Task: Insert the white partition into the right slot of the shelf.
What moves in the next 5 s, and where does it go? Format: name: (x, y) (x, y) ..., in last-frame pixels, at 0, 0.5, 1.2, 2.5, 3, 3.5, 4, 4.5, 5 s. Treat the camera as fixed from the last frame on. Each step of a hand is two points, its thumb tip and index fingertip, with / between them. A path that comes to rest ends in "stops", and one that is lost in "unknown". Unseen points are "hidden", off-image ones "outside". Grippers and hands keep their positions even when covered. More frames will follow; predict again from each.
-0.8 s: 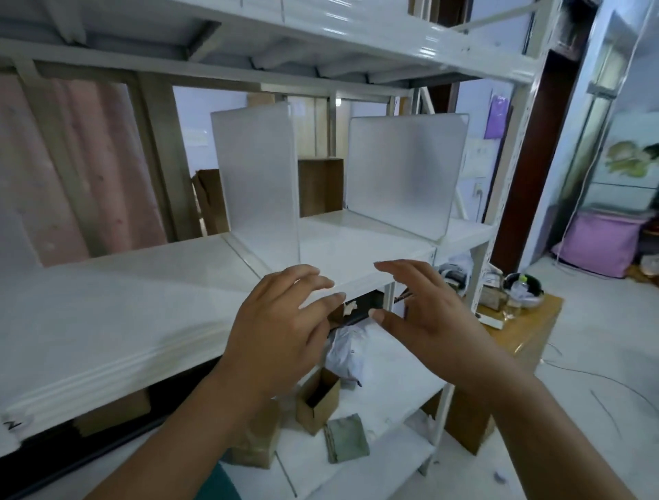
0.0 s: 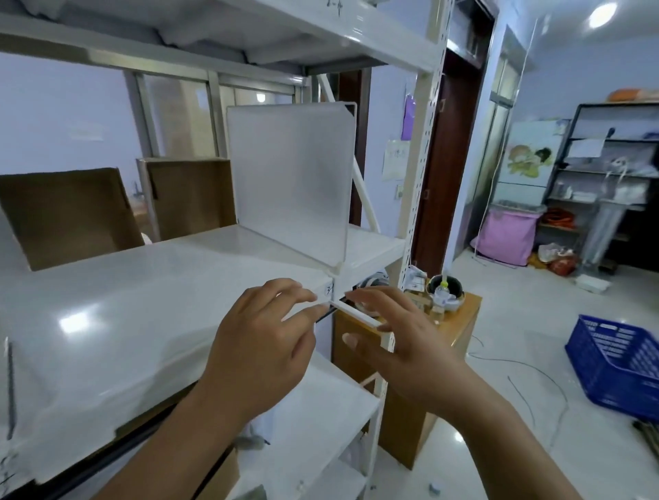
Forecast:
left hand: (308, 319)/(316, 306) (340, 275)/(344, 267) (344, 234)/(334, 242) (331, 291)/(330, 276) (256, 360)/(237, 344) outside (12, 364)/(35, 358) (34, 350)/(13, 372) (42, 353)/(29, 369)
right hand: (345, 332)/(345, 289) (354, 274)/(351, 244) (342, 267)/(344, 259) (362, 291)/(366, 289) (291, 348)/(269, 348) (31, 434)/(64, 400) (14, 447)/(65, 393) (7, 441)/(60, 390) (8, 448)/(49, 373)

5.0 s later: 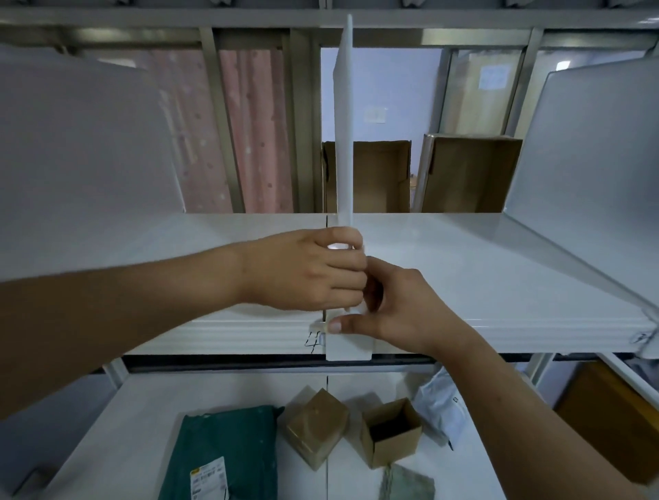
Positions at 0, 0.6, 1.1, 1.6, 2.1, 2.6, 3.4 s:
left hand: (354, 274)/(344, 281) (232, 412)/(246, 392) (35, 425)/(61, 399) outside/(48, 292) (27, 280)/(22, 288) (38, 284)/(36, 285) outside/(33, 319)
right hand: (327, 328)/(350, 290) (274, 369)/(317, 371) (73, 382)/(113, 378) outside/(64, 296) outside/(63, 304) outside/(43, 311) (79, 312)/(61, 312)

